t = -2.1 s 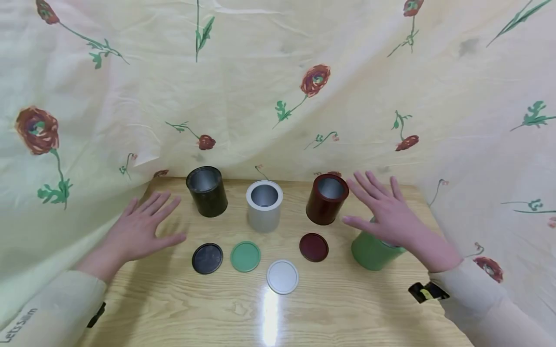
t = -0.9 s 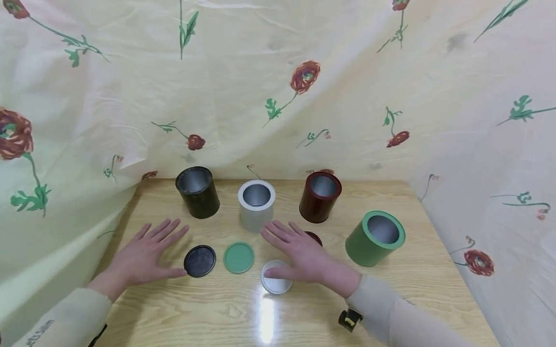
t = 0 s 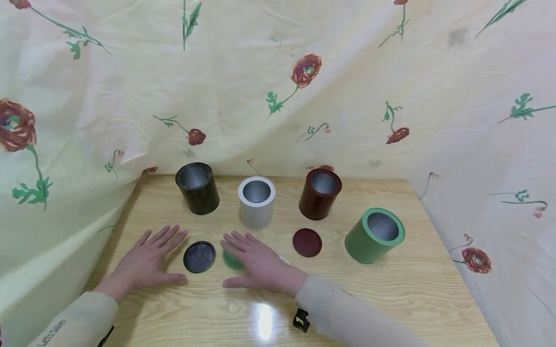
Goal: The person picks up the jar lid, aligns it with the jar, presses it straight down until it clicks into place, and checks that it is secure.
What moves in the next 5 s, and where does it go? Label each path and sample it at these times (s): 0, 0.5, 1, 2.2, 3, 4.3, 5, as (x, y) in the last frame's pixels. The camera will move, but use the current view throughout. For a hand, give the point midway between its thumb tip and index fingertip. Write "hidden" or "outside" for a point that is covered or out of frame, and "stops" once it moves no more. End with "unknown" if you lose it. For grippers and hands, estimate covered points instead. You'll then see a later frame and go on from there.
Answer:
black round lid: (199, 256) (199, 256) (199, 256) (202, 256) (200, 254) (189, 217) (191, 190)
right hand: (231, 262) (225, 258) (222, 255) (218, 255) (216, 252) (208, 215) (211, 188)

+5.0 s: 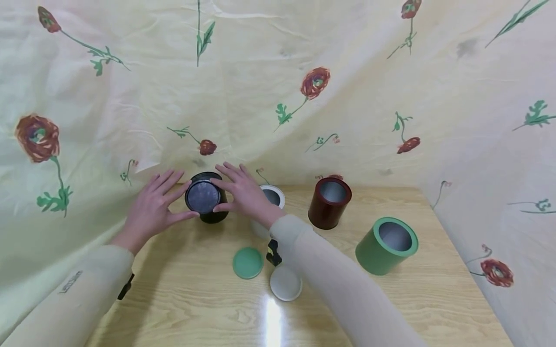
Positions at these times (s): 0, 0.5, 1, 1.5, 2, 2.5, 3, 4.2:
black round lid: (202, 197) (203, 188) (201, 181) stops
left hand: (201, 198) (202, 189) (200, 183) (201, 182) (203, 182) (204, 184) stops
right hand: (221, 195) (221, 187) (218, 180) (218, 178) (219, 178) (220, 181) stops

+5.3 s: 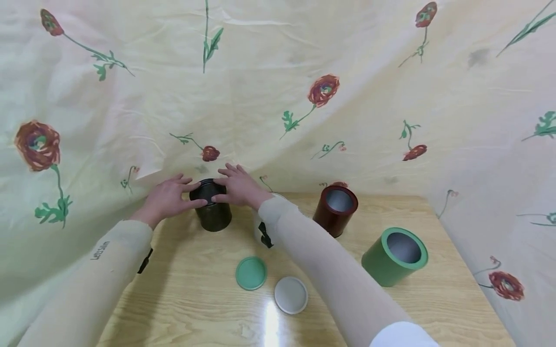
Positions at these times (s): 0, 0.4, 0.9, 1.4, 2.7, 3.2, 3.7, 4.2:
left hand: (211, 192) (212, 193) (217, 204) (227, 222) (244, 263) (250, 268) (252, 271) (252, 276)
right hand: (221, 190) (229, 192) (249, 202) (262, 225) (277, 275) (277, 276) (274, 276) (270, 278)

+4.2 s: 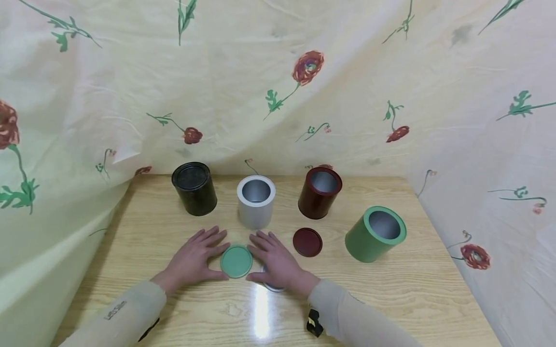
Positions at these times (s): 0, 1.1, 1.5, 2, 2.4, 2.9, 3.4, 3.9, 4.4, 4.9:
green round lid: (236, 261) (238, 264) (242, 258) (250, 252) (263, 248) (286, 231) (318, 216) (350, 214) (371, 213) (385, 216)
left hand: (238, 261) (240, 264) (243, 259) (251, 254) (264, 249) (285, 230) (320, 217) (350, 213) (372, 212) (385, 213)
right hand: (256, 262) (256, 264) (261, 259) (270, 254) (284, 248) (305, 231) (340, 218) (370, 217) (391, 218) (405, 222)

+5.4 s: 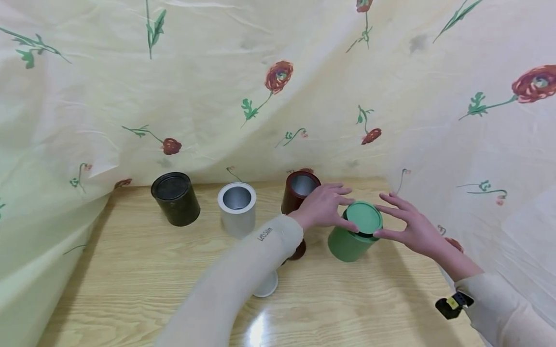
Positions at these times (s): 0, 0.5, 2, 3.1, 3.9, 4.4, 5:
right hand: (385, 222) (385, 225) (383, 226) (379, 225) (377, 225) (377, 221) (348, 217)

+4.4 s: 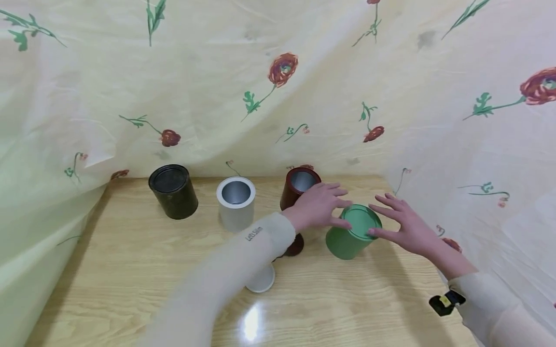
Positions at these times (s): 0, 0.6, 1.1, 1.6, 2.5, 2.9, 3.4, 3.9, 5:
white round lid: (261, 280) (261, 280) (261, 280) (261, 280) (261, 280) (261, 280) (261, 280) (253, 274) (252, 269)
left hand: (360, 216) (315, 209) (270, 222) (251, 244) (252, 264) (255, 270) stops
right hand: (378, 221) (349, 215) (309, 228) (289, 242) (283, 262) (281, 266) (277, 270) (275, 271) (273, 268)

